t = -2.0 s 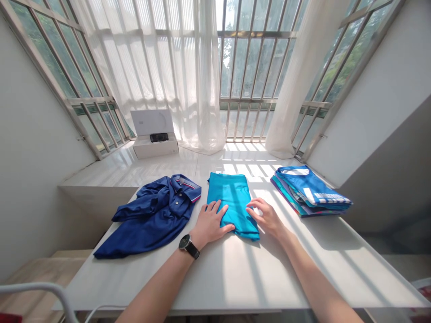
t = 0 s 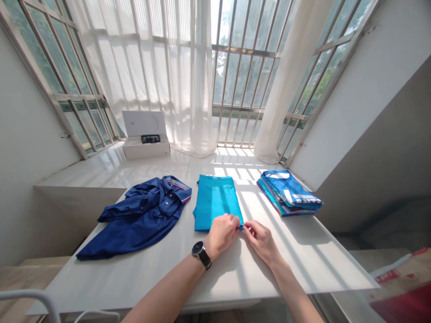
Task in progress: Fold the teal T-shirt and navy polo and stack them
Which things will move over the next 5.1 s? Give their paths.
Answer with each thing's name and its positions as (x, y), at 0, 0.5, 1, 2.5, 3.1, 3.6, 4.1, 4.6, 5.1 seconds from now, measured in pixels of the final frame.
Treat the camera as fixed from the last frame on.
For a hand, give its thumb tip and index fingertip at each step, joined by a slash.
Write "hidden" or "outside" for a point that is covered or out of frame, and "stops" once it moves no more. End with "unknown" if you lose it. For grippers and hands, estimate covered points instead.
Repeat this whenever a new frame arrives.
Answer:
teal T-shirt: (217, 202) (218, 201) (218, 201) (219, 203) (228, 216) (227, 216) (239, 221) (220, 209) (218, 205)
left hand: (238, 228)/(238, 228) (241, 225)/(238, 225) (235, 226)/(238, 225) (245, 239)/(244, 217) (246, 238)/(231, 247) (238, 243)/(239, 234) (218, 213)/(219, 211) (212, 211)/(209, 200) (208, 232)/(209, 224)
right hand: (244, 226)/(243, 228) (244, 226)/(244, 227) (244, 226)/(243, 228) (252, 220)/(249, 218) (269, 218)/(265, 216) (256, 222)/(251, 218) (225, 239)/(221, 242) (230, 232)/(228, 222) (210, 238)/(207, 229)

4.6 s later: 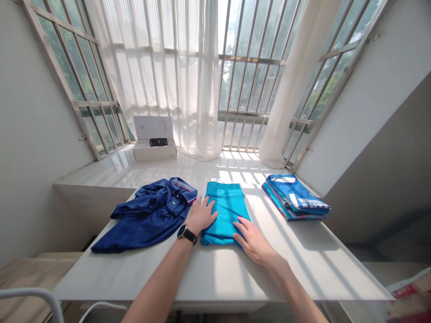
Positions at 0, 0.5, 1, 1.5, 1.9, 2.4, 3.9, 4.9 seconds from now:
left hand: (217, 213)/(214, 202) (213, 232)/(215, 225) (210, 228)/(213, 224) (209, 220)/(214, 218) (209, 220)/(206, 223) (207, 218)/(205, 222) (209, 226)/(211, 218) (206, 232)/(212, 231)
right hand: (235, 234)/(233, 224) (215, 239)/(212, 230) (220, 224)/(214, 225) (212, 233)/(212, 230) (214, 228)/(214, 232) (211, 224)/(209, 231) (214, 224)/(214, 223) (226, 227)/(222, 221)

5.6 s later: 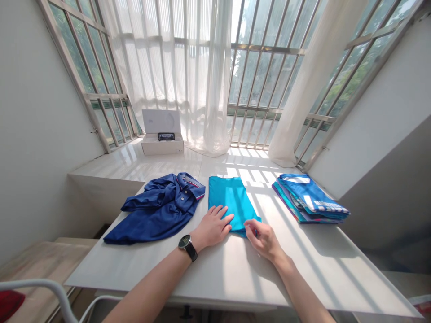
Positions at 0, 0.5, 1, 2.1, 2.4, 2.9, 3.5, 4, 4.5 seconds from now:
teal T-shirt: (230, 203) (229, 205) (228, 205) (228, 205) (228, 204) (228, 204) (227, 206) (229, 205) (232, 221)
left hand: (231, 226)/(235, 217) (230, 234)/(232, 218) (235, 233)/(234, 228) (234, 231)/(237, 229) (237, 231)/(231, 233) (235, 229)/(231, 231) (231, 235)/(231, 236) (231, 232)/(235, 220) (234, 274)/(237, 243)
right hand: (248, 225)/(245, 227) (246, 230)/(242, 225) (250, 231)/(244, 231) (246, 232)/(242, 234) (244, 234)/(243, 233) (247, 229)/(245, 231) (258, 238)/(247, 234) (240, 235)/(234, 221) (239, 281)/(237, 244)

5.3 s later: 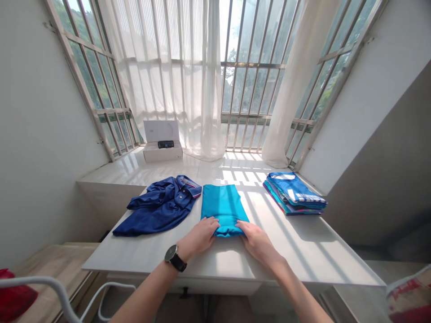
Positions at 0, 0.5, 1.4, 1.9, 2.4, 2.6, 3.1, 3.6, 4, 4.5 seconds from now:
teal T-shirt: (223, 208) (225, 192) (231, 202) stops
left hand: (213, 235)/(221, 232) (216, 207)/(218, 206) (217, 204)/(211, 209) (216, 204)/(211, 207) (215, 202)/(214, 205) (215, 201)/(214, 205) (220, 204)/(220, 205) (221, 205)/(222, 206) (221, 205)/(221, 206) (219, 203)/(218, 205)
right hand: (244, 234)/(234, 227) (241, 208)/(236, 205) (248, 205)/(253, 213) (243, 204)/(245, 208) (247, 205)/(250, 210) (244, 206)/(244, 207) (245, 204)/(245, 207) stops

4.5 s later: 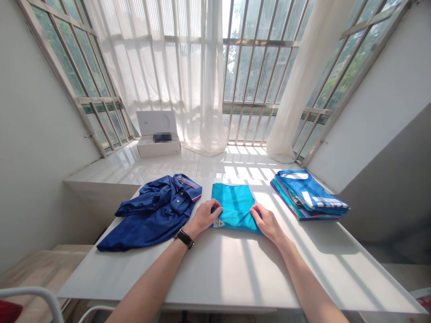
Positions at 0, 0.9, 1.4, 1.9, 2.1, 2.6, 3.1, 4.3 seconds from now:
left hand: (221, 207)/(221, 210) (222, 204)/(218, 209) (222, 207)/(218, 214) (219, 204)/(215, 206) (217, 202)/(214, 204) (225, 212)/(225, 212) (222, 206)/(220, 210) (229, 218)/(229, 209)
right hand: (251, 208)/(251, 213) (251, 207)/(253, 214) (252, 207)/(254, 215) (251, 208)/(253, 214) (251, 208)/(253, 215) (251, 209)/(253, 214) (253, 207)/(258, 215) (241, 213)/(240, 213)

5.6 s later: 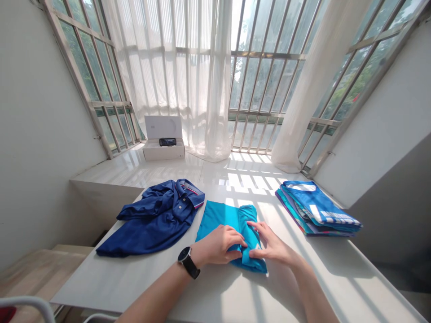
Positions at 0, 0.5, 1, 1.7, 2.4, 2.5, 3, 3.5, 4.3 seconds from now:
teal T-shirt: (230, 231) (229, 225) (237, 227) (226, 213) (226, 214) stops
left hand: (243, 256)/(248, 251) (234, 238)/(232, 229) (236, 263)/(242, 247) (234, 244)/(235, 230) (233, 235)/(230, 233) (234, 235)/(230, 234) (231, 238)/(229, 233) (231, 240)/(228, 233) (214, 240)/(219, 240)
right hand: (250, 250)/(246, 223) (257, 225)/(253, 222) (259, 221)/(256, 221) (247, 235)/(243, 234) (246, 238)/(245, 235) (246, 239)/(245, 235) (249, 239)/(247, 239) (245, 234)/(243, 235) (254, 244)/(249, 244)

